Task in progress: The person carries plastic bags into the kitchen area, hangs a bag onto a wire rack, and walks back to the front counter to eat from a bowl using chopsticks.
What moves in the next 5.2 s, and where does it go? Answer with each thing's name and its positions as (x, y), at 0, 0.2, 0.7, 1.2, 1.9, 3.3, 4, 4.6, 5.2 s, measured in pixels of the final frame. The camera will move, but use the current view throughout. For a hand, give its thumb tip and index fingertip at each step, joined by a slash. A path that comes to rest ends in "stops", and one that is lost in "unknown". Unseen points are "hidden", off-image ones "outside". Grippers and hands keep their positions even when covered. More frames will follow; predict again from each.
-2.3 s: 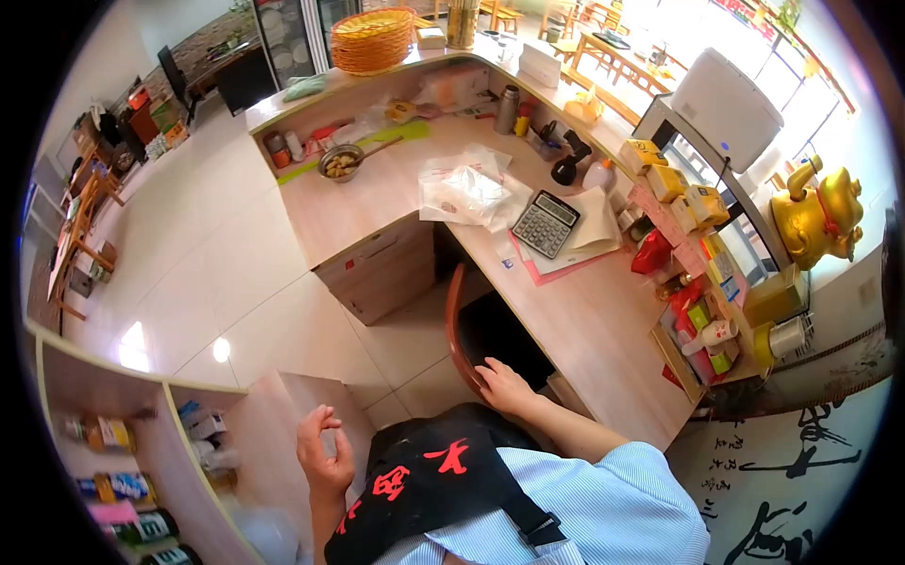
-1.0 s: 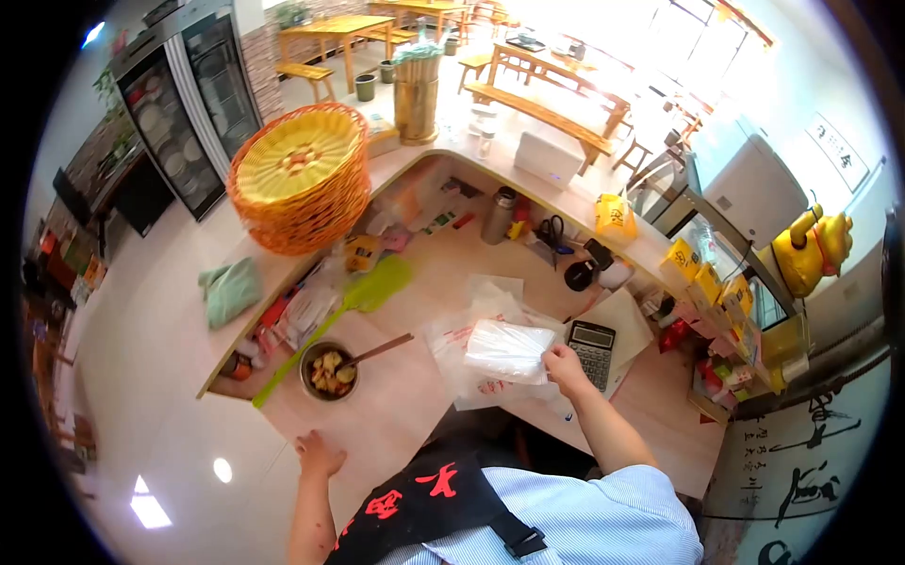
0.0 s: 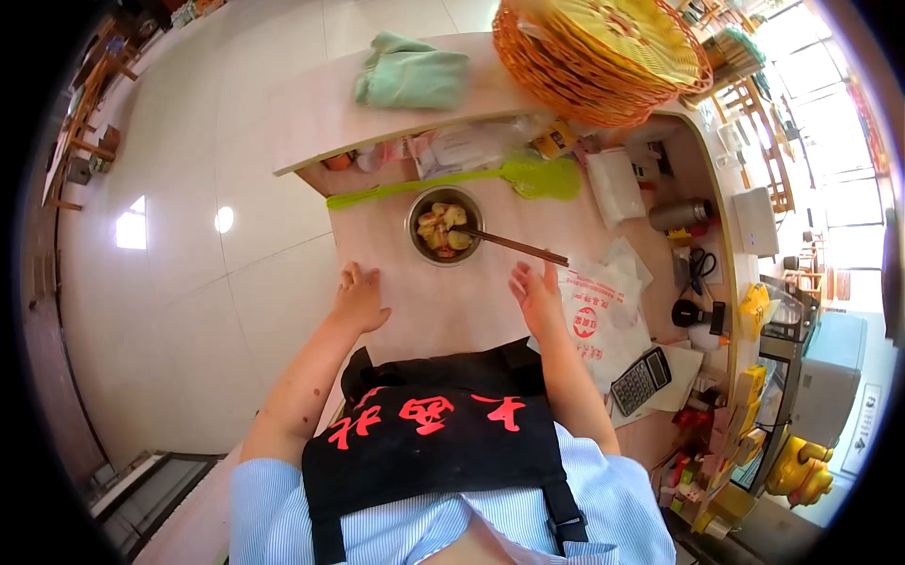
pair of brown chopsticks: (516, 246) (497, 240) (508, 270) (498, 258) (498, 251) (545, 234) (521, 246) (500, 249) (535, 241)
left hand: (385, 312)/(369, 271) (375, 295)/(360, 250) (375, 294)/(358, 245) unknown
right hand: (532, 270)/(541, 254) (501, 244)/(504, 230) (514, 271)/(510, 265) (499, 256)/(496, 249) (495, 247)/(492, 243) (601, 215)/(581, 226) (531, 246)/(525, 244) (497, 243)/(492, 237) (571, 231)/(557, 237)

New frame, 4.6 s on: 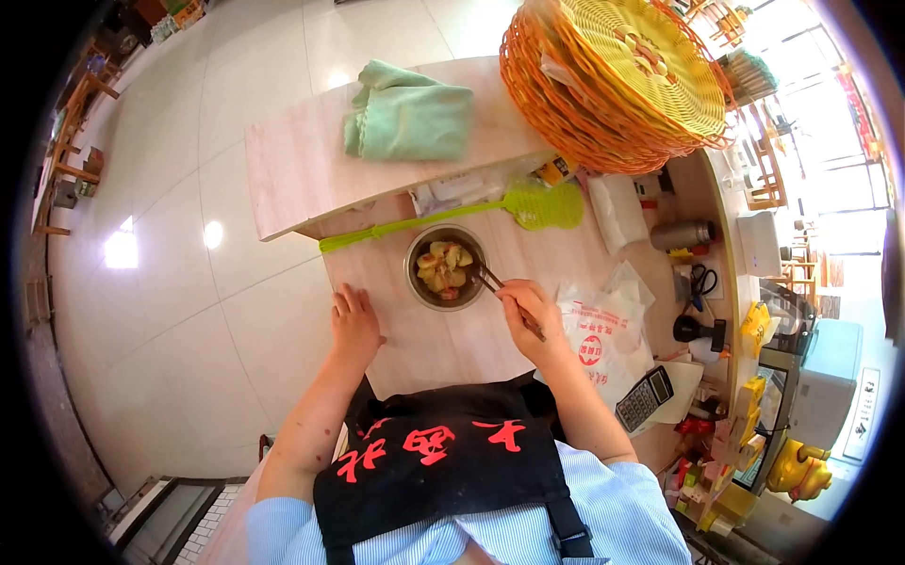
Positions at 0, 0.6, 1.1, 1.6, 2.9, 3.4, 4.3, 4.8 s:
pair of brown chopsticks: (509, 299) (541, 281) (574, 399) (550, 288) (517, 274) stops
yellow piece of food: hidden (473, 258) (529, 482) hidden hidden hidden hidden hidden
thin white plastic bag with red print: (597, 342) (597, 342) (597, 342) (597, 342) (587, 345) (583, 332) (601, 208) (601, 208)
bundle of white plastic bags with red print: hidden hidden hidden hidden (719, 437) (719, 437) (657, 372) (658, 373)
right hand: (507, 299)/(503, 294) (580, 274)/(566, 280) (622, 282)/(618, 309) (582, 274)/(566, 284) (625, 348)/(656, 331) (623, 327)/(630, 318) (584, 394)/(592, 390) (602, 377)/(601, 375)

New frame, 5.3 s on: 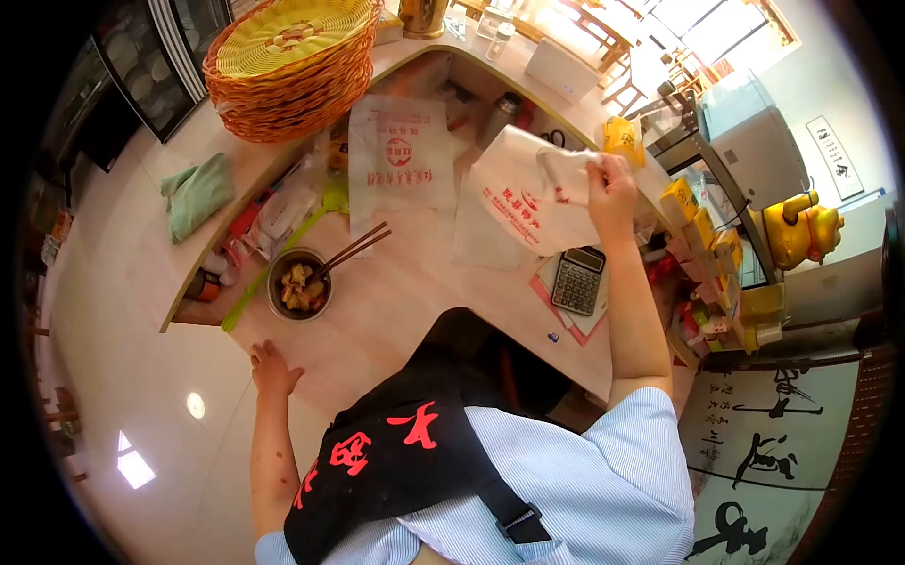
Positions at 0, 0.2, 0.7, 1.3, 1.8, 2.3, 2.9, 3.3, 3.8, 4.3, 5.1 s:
thin white plastic bag with red print: (399, 155) (399, 155) (399, 155) (399, 155) (399, 155) (399, 155) (398, 157) (399, 159) (480, 146) (169, 401) (76, 359)
bundle of white plastic bags with red print: (534, 191) (532, 197) (434, 340) (292, 497) (284, 496) (267, 455) (262, 445) (247, 466) (148, 458) hidden hidden
left hand: (298, 375)/(265, 342) (297, 374)/(264, 341) (282, 353)/(261, 328) (305, 445)/(285, 414) (286, 460)/(277, 451) (251, 457)/(246, 460) (209, 486)/(201, 485) (194, 516)/(185, 520) (140, 448)/(132, 454) (104, 451)/(96, 454) unknown
right hand: (592, 163)/(593, 161) (608, 146)/(608, 143) (581, 194)/(571, 181) (309, 446)/(287, 420) (291, 462)/(264, 450) (274, 463)/(268, 454) (453, 173)/(456, 152) (441, 171)/(447, 168) (508, 142)/(513, 139) (116, 402)/(127, 381) (54, 390)/(56, 393)

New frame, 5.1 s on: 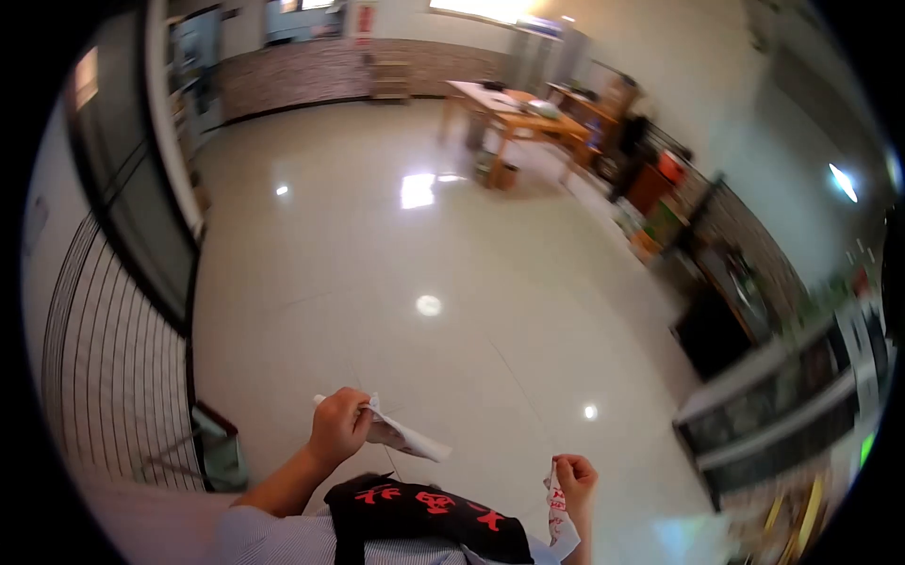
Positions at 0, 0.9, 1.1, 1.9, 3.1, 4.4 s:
thin white plastic bag with red print: (559, 511) (427, 206) (406, 161) (325, 111) (271, 83) (230, 73)
bundle of white plastic bags with red print: (399, 434) (333, 172) (323, 147) (277, 105) (235, 93) (210, 74)
left hand: (365, 412)/(365, 404) (311, 174)/(309, 169) (301, 150)/(300, 147) (264, 108)/(263, 106) (231, 94)/(231, 97) (206, 74)/(207, 75)
right hand: (559, 461)/(553, 461) (408, 180)/(407, 184) (389, 142)/(389, 145) (317, 101)/(317, 103) (266, 78)/(266, 80) (225, 72)/(225, 73)

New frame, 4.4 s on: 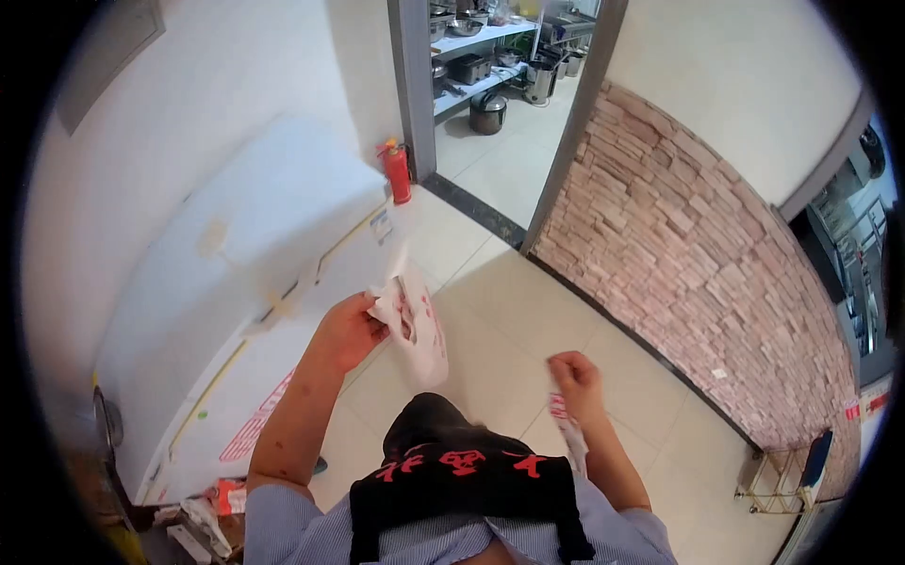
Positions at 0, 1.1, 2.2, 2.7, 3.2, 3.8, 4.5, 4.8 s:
thin white plastic bag with red print: (567, 427) (512, 65) (529, 18) (535, 10) (519, 9) outside outside outside
bundle of white plastic bags with red print: (413, 322) (448, 70) (503, 31) (513, 22) (502, 22) (474, 13) (479, 11) outside
left hand: (370, 294)/(386, 292) (444, 39)/(449, 43) (510, 13)/(508, 12) (516, 7)/(515, 6) (503, 10)/(502, 10) outside outside outside
right hand: (555, 364)/(551, 362) (499, 50)/(497, 54) (515, 16)/(514, 17) (523, 10)/(523, 9) (508, 11)/(507, 9) outside outside outside

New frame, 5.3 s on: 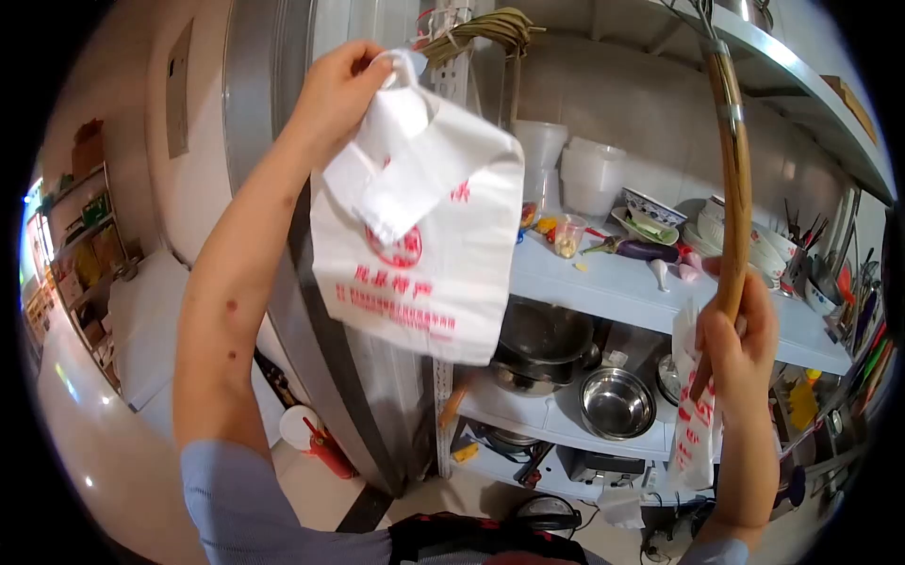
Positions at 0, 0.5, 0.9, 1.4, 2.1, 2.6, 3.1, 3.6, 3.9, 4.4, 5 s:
thin white plastic bag with red print: (693, 417) (680, 408) (678, 404) (680, 414) (580, 324) (533, 286) (576, 398) (625, 518) (612, 549) outside hidden
bundle of white plastic bags with red print: (417, 226) (455, 131) (462, 132) (462, 127) (466, 134) (450, 146) (450, 146) (450, 146) hidden hidden hidden
wire skimmer with wooden handle: (725, 106) (737, 138) (723, 154) (718, 166) (525, 60) (464, 106) (568, 278) (568, 278) (568, 278) hidden hidden
left hand: (387, 64)/(388, 67) (452, 16)/(448, 19) (457, 19)/(452, 19) (446, 15)/(443, 26) (431, 45)/(420, 35) (418, 167)/(419, 145) (508, 381)/(514, 348) (603, 463)/(613, 492) (607, 531)/(612, 537) outside unknown
right hand: (711, 319)/(708, 270) (701, 341)/(711, 308) (695, 340)/(704, 313) (687, 353)/(702, 324) (562, 228)/(582, 186) (495, 223)/(510, 198) (618, 335)/(610, 326) (705, 497)/(698, 483) (675, 548)/(684, 541) unknown

